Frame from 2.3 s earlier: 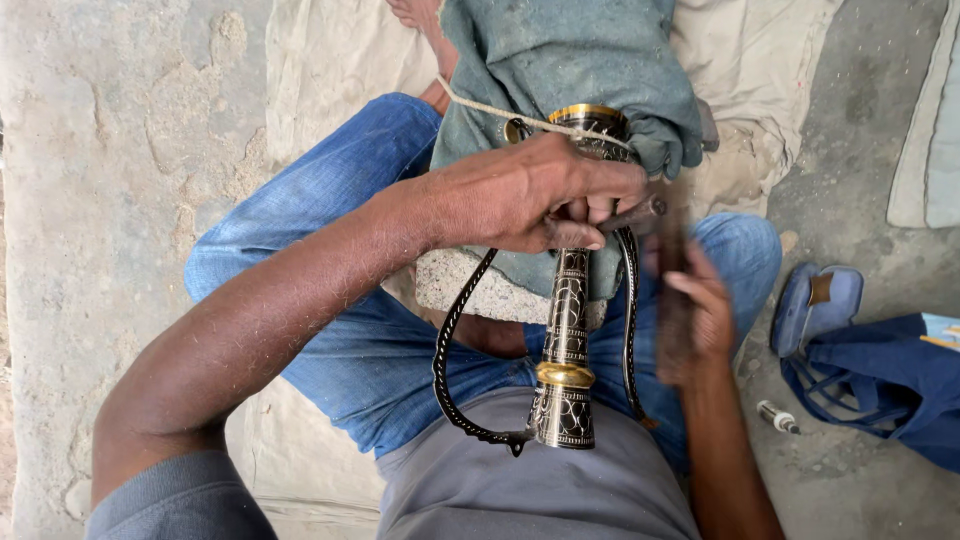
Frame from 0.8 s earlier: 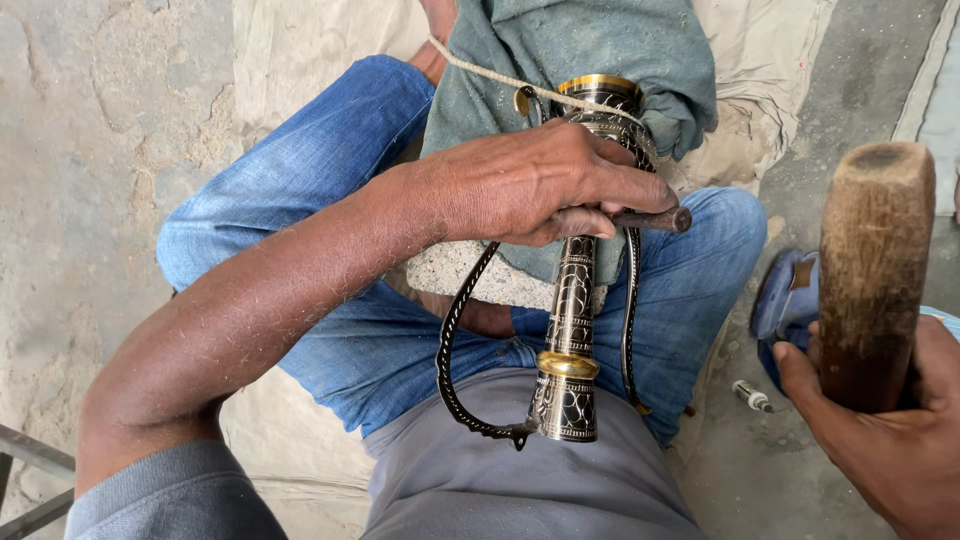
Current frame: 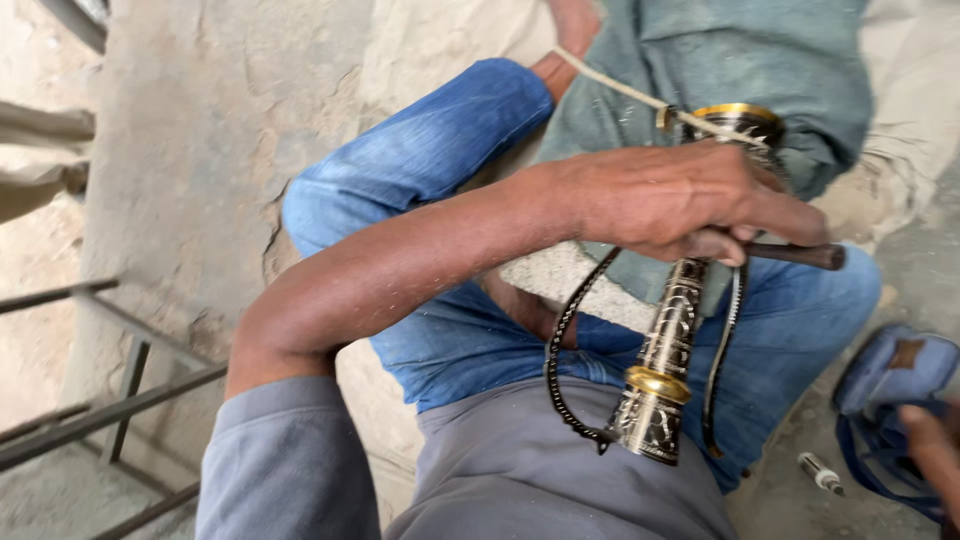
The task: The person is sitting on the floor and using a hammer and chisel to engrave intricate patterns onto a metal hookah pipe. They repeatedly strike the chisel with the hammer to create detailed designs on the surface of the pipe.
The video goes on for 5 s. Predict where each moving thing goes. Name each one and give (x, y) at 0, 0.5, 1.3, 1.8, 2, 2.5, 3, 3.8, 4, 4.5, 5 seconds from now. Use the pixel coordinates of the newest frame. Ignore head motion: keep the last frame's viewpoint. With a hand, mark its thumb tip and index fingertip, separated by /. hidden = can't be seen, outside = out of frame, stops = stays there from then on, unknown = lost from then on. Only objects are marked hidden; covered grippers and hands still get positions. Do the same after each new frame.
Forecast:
engraved metal hookah pipe: (690, 276) (690, 276) (690, 276) (690, 276) (690, 276) (690, 276) (718, 252) (692, 272) (686, 269) (676, 264) (672, 293)
small metal chisel: (787, 252) (784, 258) (777, 257) (771, 258) (761, 263) (462, 208) (686, 286) hidden hidden hidden (793, 261)
wooden stick mallet: outside outside outside (931, 374) (915, 380) (734, 400) (726, 391) (710, 373) (710, 373) (710, 373) (739, 383)
left hand: (736, 288)/(810, 230) (737, 277)/(779, 239) (739, 275)/(787, 241) (740, 276)/(768, 237) (740, 266)/(752, 253) (481, 224)/(486, 221) (684, 343)/(729, 259) (741, 498)/(737, 479) (736, 500)/(720, 473) outside/(785, 533) (771, 297)/(823, 254)
right hand: (875, 425)/(899, 411) (929, 430)/outside (916, 419)/outside (908, 425)/outside (903, 438)/outside (741, 401)/(766, 371) (758, 481)/(727, 400) (802, 408)/(807, 365) (765, 380)/(779, 345) (701, 344)/(720, 299) (707, 383)/(738, 311)

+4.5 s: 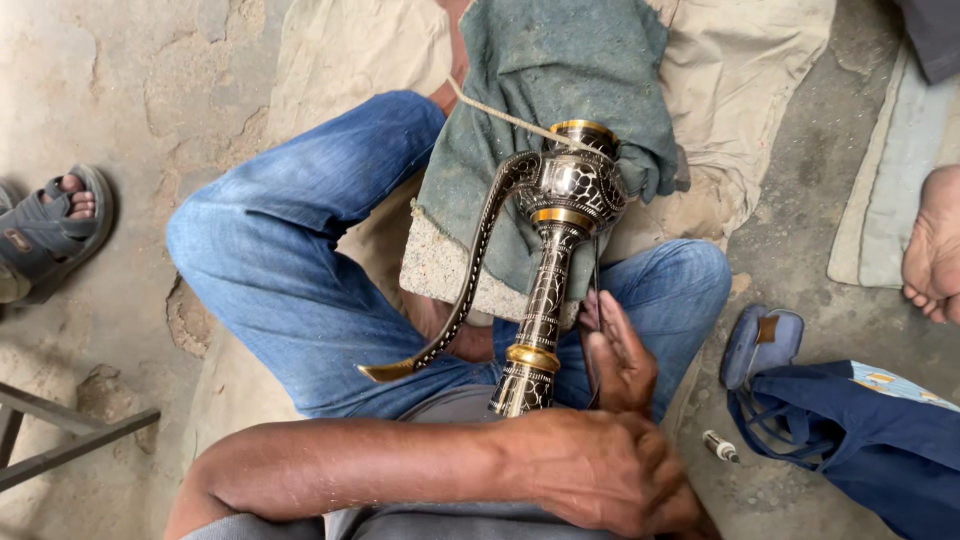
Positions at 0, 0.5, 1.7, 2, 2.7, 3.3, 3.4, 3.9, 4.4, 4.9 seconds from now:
small metal chisel: hidden (602, 224) (628, 259) stops
wooden stick mallet: (590, 348) (625, 363) (696, 336) (767, 361) (705, 338) (771, 350) (708, 337) (749, 341) (722, 334) (780, 343)
left hand: (643, 505)/(664, 484) (592, 256)/(620, 215) (594, 270)/(660, 251) (594, 274)/(649, 254) (598, 264)/(660, 243) (596, 270)/(647, 249) (600, 271)/(638, 245) (595, 273)/(641, 243) (596, 268)/(648, 242) (595, 269)/(655, 243)
right hand: (593, 334)/(604, 291) (607, 372)/(624, 303) (652, 390)/(683, 382) (672, 381)/(702, 379) (667, 396)/(695, 381) (695, 365)/(722, 370) (674, 385)/(706, 382) (690, 372)/(721, 365) (688, 380)/(723, 379) (691, 371)/(723, 372)

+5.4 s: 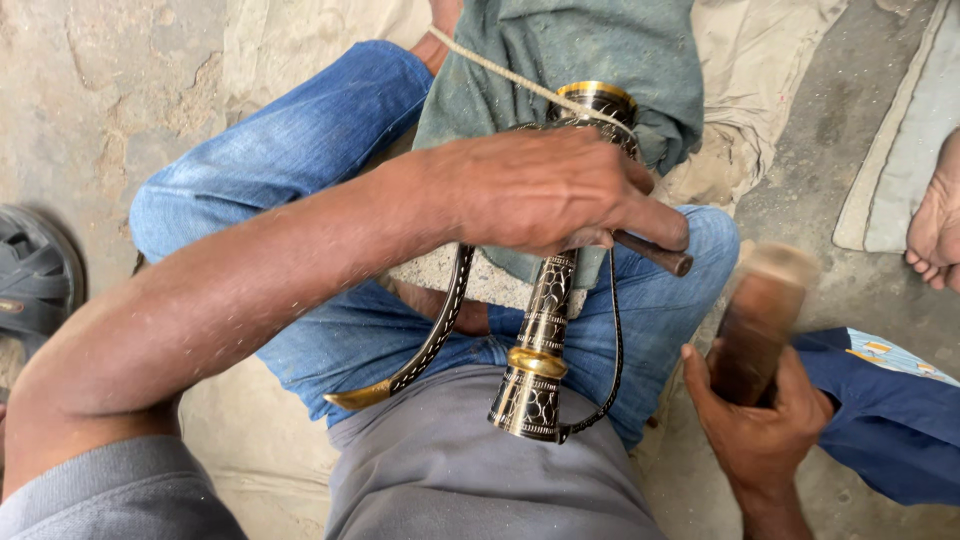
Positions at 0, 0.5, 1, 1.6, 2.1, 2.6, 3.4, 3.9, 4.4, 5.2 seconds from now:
small metal chisel: (650, 249) (580, 63) (413, 124) (653, 206) (649, 214) stops
wooden stick mallet: (759, 330) (663, 306) (677, 318) (813, 333) (830, 306) outside outside outside outside outside
left hand: (626, 255)/(677, 240) (589, 131)/(584, 65) (442, 137)/(431, 104) (611, 244)/(681, 190) (607, 246)/(615, 212) (602, 243)/(620, 206) (606, 235)/(619, 203) stops
right hand: (691, 356)/(731, 356) (604, 349)/(620, 326) (633, 337)/(642, 326) (701, 387)/(746, 361) (781, 389)/(845, 369) (830, 379)/(879, 363) (836, 378)/(891, 370) (835, 385)/(905, 374) (828, 375)/(883, 367) (821, 380)/(879, 376)

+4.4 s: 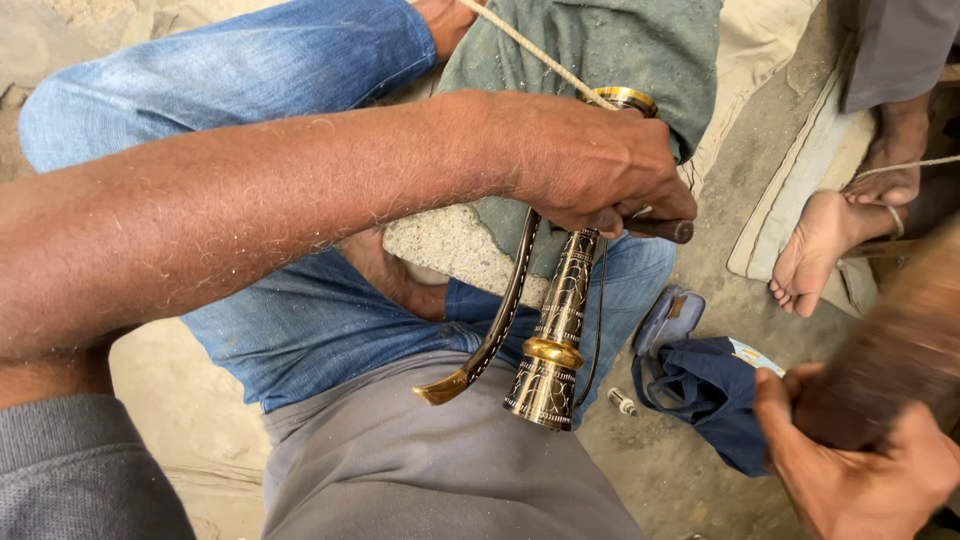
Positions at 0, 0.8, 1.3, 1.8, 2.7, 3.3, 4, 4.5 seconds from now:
small metal chisel: (654, 226) (654, 228) (653, 227) (543, 24) (546, 167) (628, 123) (708, 81) (708, 88)
wooden stick mallet: (893, 348) (888, 417) (888, 417) (708, 347) (560, 342) (571, 307) (569, 312) (826, 123)
white rope: (534, 50) (534, 50) (534, 50) (534, 50) (534, 50) (552, 109) (625, 123) (605, 86)
left hand: (614, 239)/(629, 218) (611, 237)/(633, 217) (609, 235)/(631, 213) (605, 145)/(621, 104) (528, 186)/(551, 166) (557, 98)/(582, 75) (679, 84)/(728, 85) (582, 49)/(605, 31)
right hand: (766, 379)/(805, 375) (755, 382)/(797, 381) (770, 380)/(816, 371) (649, 351)/(669, 342) (605, 337)/(603, 310) (565, 308)/(578, 281) (584, 359)/(576, 296) (669, 209)/(698, 184)

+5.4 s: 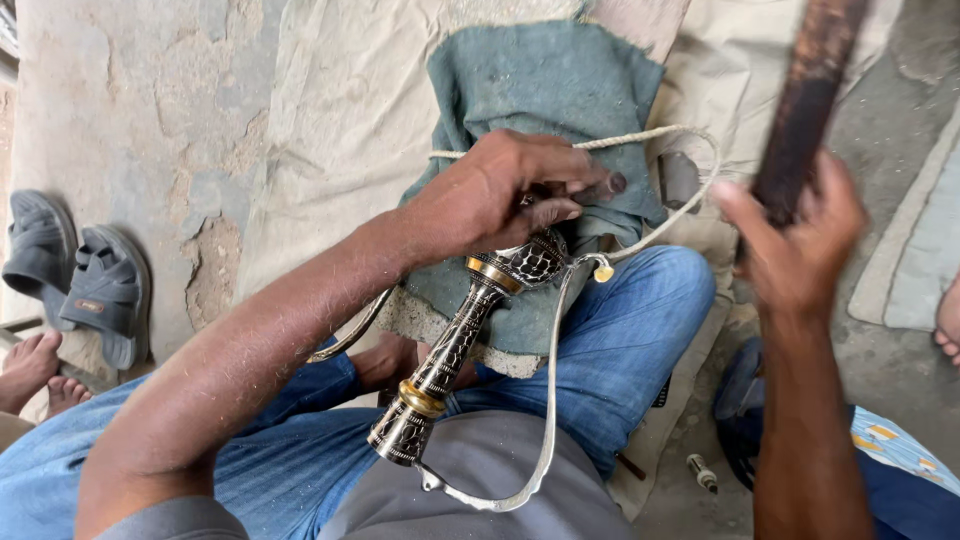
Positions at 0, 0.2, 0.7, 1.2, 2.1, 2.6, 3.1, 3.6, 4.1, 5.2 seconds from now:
small metal chisel: (594, 189) (590, 184) (574, 195) (593, 190) (598, 191) (574, 160) (568, 160) (565, 158) (571, 163) (543, 142)
wooden stick mallet: (802, 112) (829, 207) (733, 238) (843, 204) (725, 226) (859, 208) (757, 163) (725, 161) (731, 178) (896, 205)
left hand: (582, 215)/(610, 178) (578, 215)/(602, 179) (571, 218)/(590, 181) (577, 215)/(608, 173) (579, 211)/(612, 173) (569, 193)/(590, 146) (558, 198)/(578, 130) (562, 199)/(577, 126) (559, 200)/(577, 136) (545, 181)/(555, 120)
right hand: (723, 184)/(765, 159) (718, 293)/(759, 253) (776, 296)/(806, 263) (790, 276)/(827, 245) (772, 275)/(805, 243) (770, 280)/(805, 248) (809, 248)/(837, 187) (816, 232)/(812, 180) (835, 241)/(837, 203) (817, 225)/(844, 197)

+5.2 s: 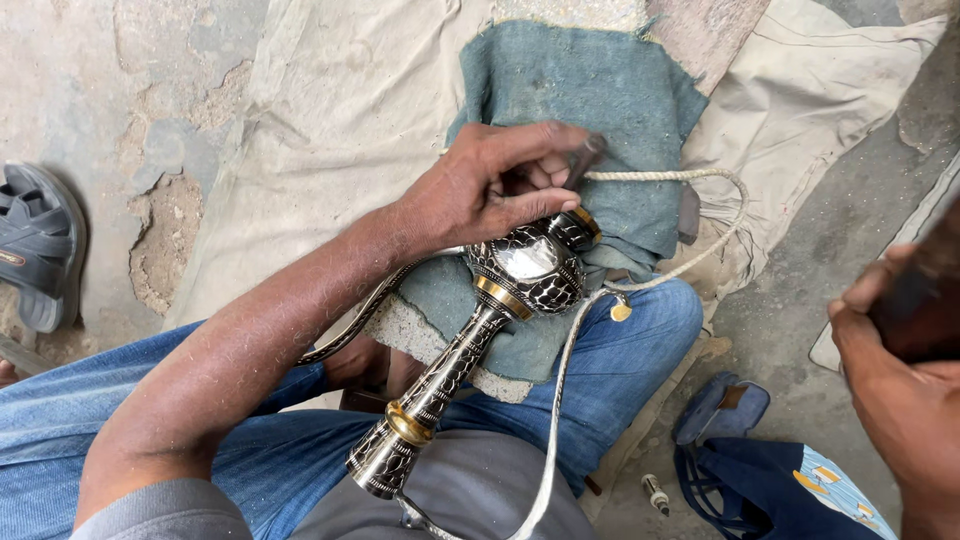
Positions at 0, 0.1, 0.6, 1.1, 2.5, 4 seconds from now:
small metal chisel: (579, 166) (577, 161) (572, 167) (575, 169) (549, 145) (554, 158)
wooden stick mallet: (922, 293) (885, 172) (755, 154) (952, 184) (825, 41) (734, 115)
left hand: (573, 209)/(596, 145) (571, 209)/(590, 145) (570, 210)/(580, 136) (573, 213)/(583, 139) (554, 186)/(556, 129) (556, 195)/(554, 142)
right hand: (833, 294)/(864, 271) (850, 284)/(875, 239) (871, 257)/(873, 162) (891, 249)/(888, 158) (900, 178)/(873, 84) (824, 171)/(833, 96)

